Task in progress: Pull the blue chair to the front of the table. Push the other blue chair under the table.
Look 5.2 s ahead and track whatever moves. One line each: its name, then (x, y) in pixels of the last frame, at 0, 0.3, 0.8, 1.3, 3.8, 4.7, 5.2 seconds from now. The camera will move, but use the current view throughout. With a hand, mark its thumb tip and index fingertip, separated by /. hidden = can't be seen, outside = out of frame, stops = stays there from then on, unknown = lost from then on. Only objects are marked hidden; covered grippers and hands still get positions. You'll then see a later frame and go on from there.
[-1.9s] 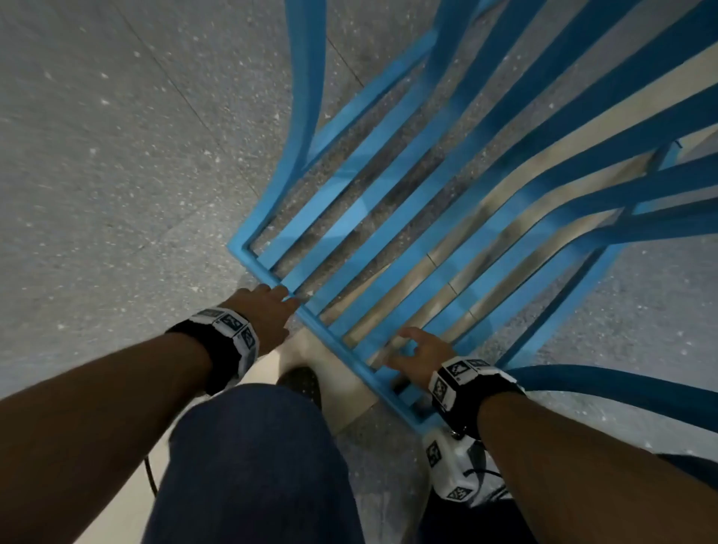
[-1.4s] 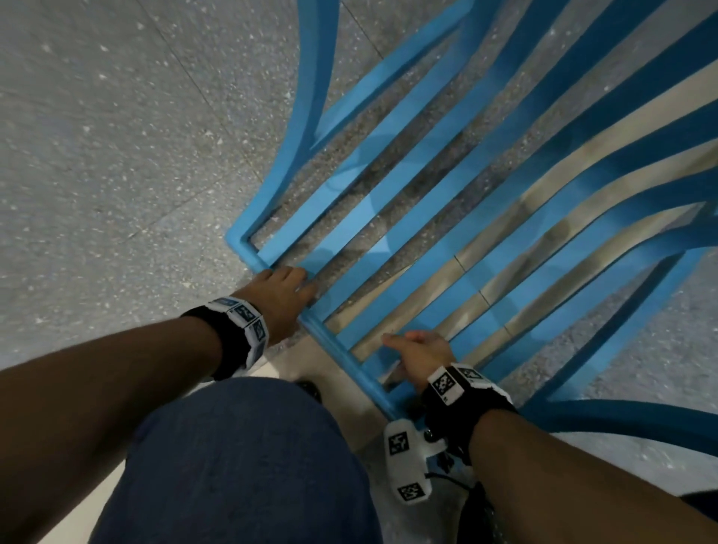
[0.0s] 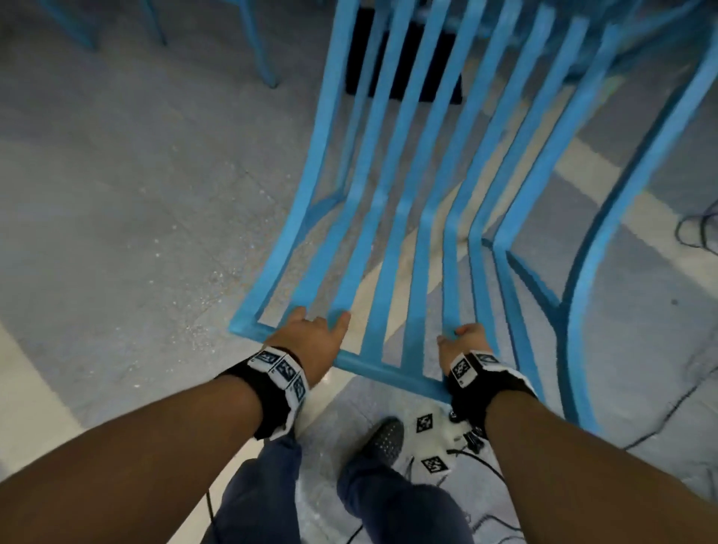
blue slatted armchair: (438, 202) (437, 202) (442, 186) (436, 161) (419, 92) stops
left hand: (317, 341)/(343, 306) (357, 340)/(375, 307) (420, 267)/(406, 256) (501, 135)/(420, 135) unknown
right hand: (441, 335)/(456, 335) (506, 341)/(503, 339) (576, 278)/(601, 288) (568, 135)/(596, 140) unknown

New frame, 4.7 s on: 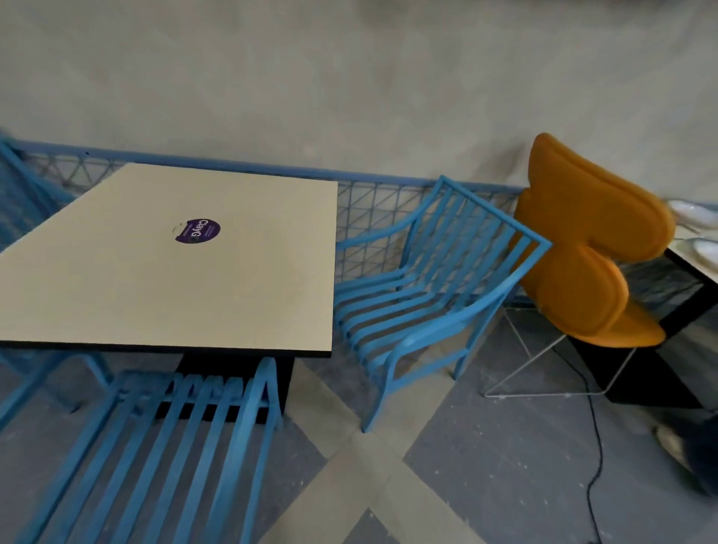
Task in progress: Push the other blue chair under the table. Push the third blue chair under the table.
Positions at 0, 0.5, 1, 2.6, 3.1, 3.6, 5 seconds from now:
blue slatted armchair: (426, 292) (426, 292) hidden (410, 284) (378, 320) stops

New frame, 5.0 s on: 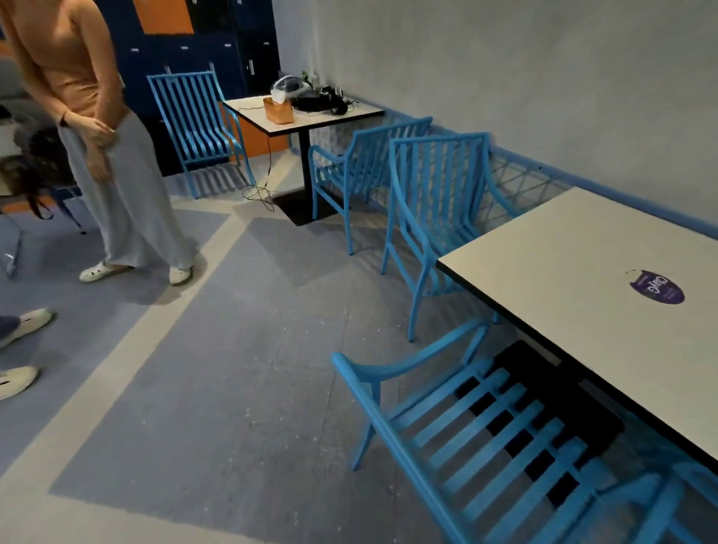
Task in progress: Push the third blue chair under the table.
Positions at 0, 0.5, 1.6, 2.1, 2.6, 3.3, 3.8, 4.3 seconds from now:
blue slatted armchair: (440, 219) (440, 219) (440, 219) (440, 219) (440, 219) (428, 205) (427, 211) (438, 225)

